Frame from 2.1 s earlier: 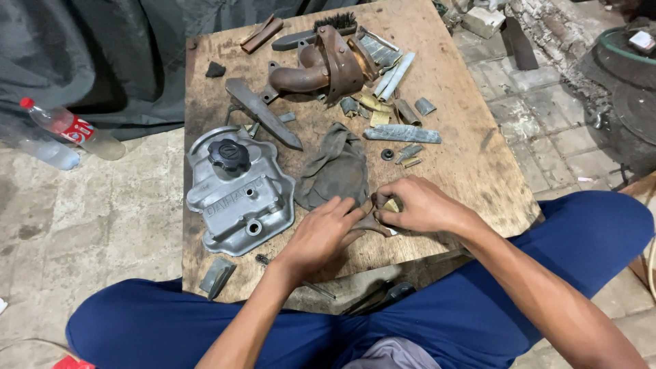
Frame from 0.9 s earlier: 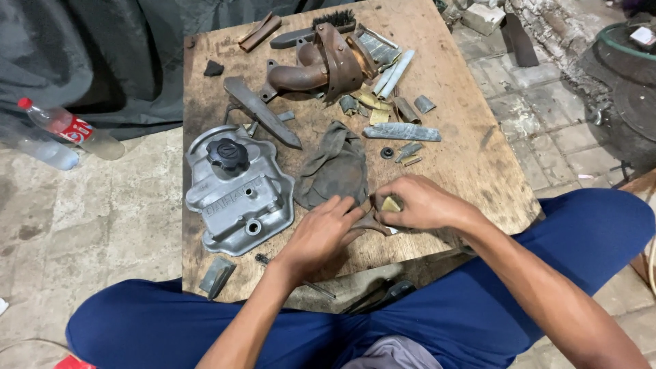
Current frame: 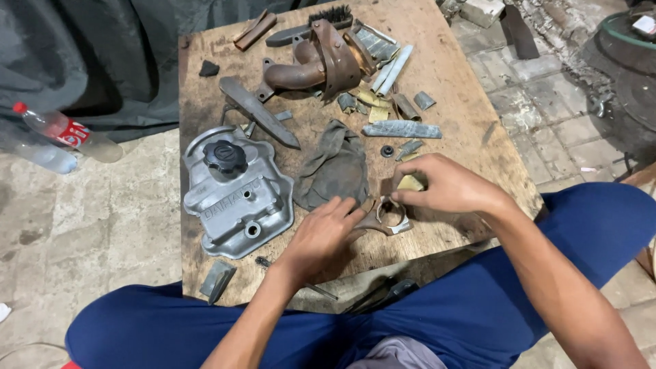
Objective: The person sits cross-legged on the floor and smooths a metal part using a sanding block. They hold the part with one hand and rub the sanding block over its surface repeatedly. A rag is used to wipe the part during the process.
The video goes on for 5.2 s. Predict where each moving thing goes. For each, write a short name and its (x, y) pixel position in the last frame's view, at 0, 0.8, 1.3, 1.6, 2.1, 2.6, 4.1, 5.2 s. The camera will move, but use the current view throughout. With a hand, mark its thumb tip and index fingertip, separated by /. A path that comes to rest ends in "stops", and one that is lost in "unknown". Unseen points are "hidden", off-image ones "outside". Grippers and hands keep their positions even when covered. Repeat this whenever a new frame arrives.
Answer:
yellow sanding block: (411, 183) (390, 206) stops
right hand: (398, 198)/(393, 196) (384, 220)/(384, 213) (384, 219)/(387, 217) (382, 219)/(382, 216) (384, 216)/(378, 211) (386, 220)/(377, 216) (386, 218)/(376, 205) (387, 219)/(381, 212)

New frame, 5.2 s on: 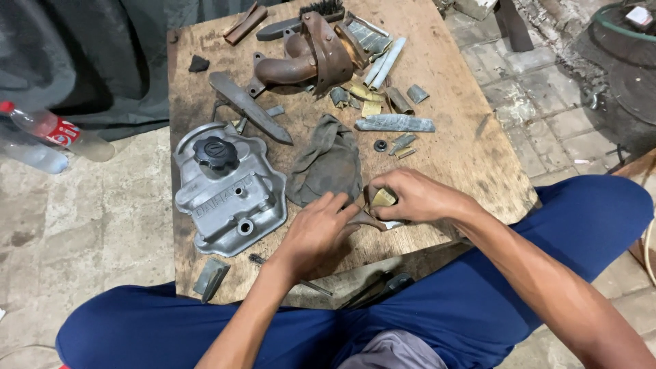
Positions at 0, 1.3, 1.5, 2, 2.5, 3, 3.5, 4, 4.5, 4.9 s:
right hand: (382, 214)/(376, 207) (380, 215)/(370, 207) (380, 213)/(372, 204) (383, 219)/(372, 208) (377, 211)/(365, 199) (381, 215)/(367, 201) (381, 214)/(365, 197) (378, 207)/(371, 198) (380, 216)/(363, 203) (380, 215)/(364, 201)

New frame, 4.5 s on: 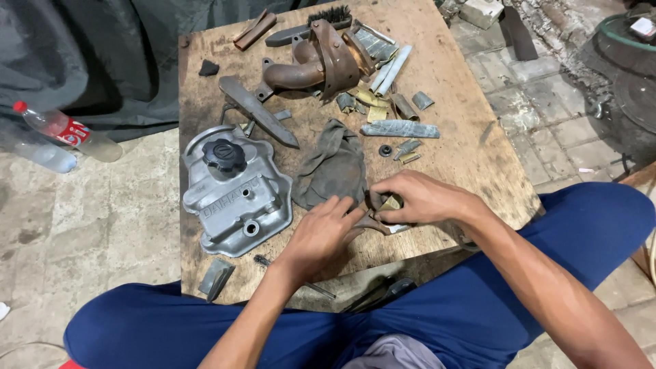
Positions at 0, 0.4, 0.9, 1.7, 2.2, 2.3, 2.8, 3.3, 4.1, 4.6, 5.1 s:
right hand: (384, 217)/(366, 205) (384, 217)/(368, 203) (382, 211)/(362, 192) (385, 218)/(365, 201) (382, 213)/(367, 203) (384, 217)/(367, 207) (382, 215)/(369, 203) (385, 219)/(365, 205) stops

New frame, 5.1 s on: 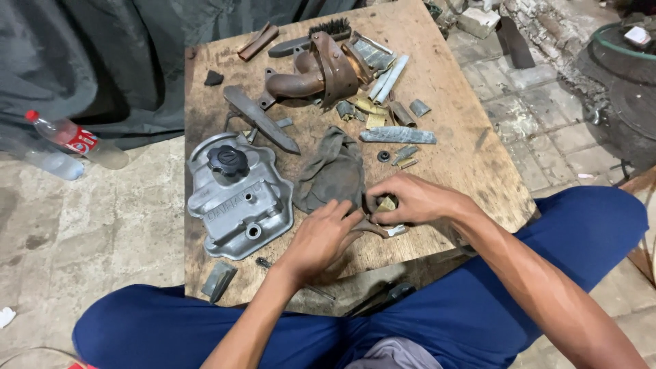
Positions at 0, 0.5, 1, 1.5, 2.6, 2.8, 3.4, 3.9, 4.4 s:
right hand: (379, 221)/(360, 209) (377, 218)/(359, 203) (382, 221)/(372, 217) (380, 216)/(374, 216) (383, 222)/(379, 213) (382, 223)/(379, 213) (383, 204)/(377, 198) (388, 213)/(369, 193) (378, 216)/(375, 206)

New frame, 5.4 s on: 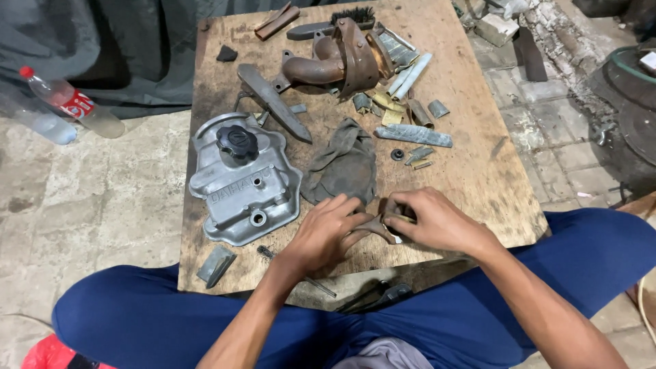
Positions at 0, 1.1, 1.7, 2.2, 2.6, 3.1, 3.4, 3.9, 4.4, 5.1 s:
yellow sanding block: (404, 216) (404, 214) (402, 215) (401, 214) (403, 219) (404, 216) (410, 196) (373, 190) (385, 169) (373, 192)
left hand: (369, 234)/(364, 225) (369, 238)/(359, 227) (368, 238)/(357, 227) (368, 237)/(358, 225) (366, 240)/(358, 228) (366, 236)/(358, 226) (350, 211)/(342, 197) (349, 205)/(340, 196) stops
right hand: (392, 223)/(394, 223) (394, 219)/(378, 207) (391, 223)/(389, 217) (389, 218)/(386, 215) (392, 227)/(385, 219) (390, 224)/(386, 221) (392, 200)/(386, 194) (363, 197)/(362, 186) (369, 179)/(371, 167) (364, 199)/(355, 186)

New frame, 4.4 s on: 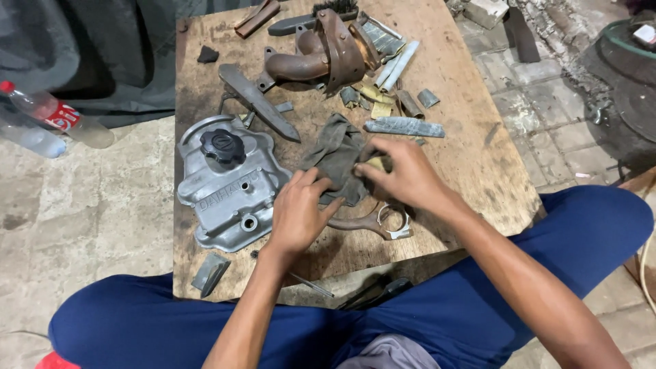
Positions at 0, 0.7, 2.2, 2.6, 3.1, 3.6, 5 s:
yellow sanding block: (376, 164) (365, 188) (396, 211) stops
left hand: (339, 203)/(332, 193) (338, 202)/(332, 193) (371, 237)/(361, 213) (368, 238)/(360, 213) (368, 235)/(360, 218) stops
right hand: (360, 175)/(362, 163) (357, 196)/(346, 183) (388, 220)/(390, 214) (387, 221)/(390, 216) (388, 223)/(391, 219) (386, 217)/(386, 213) (388, 221)/(384, 215)

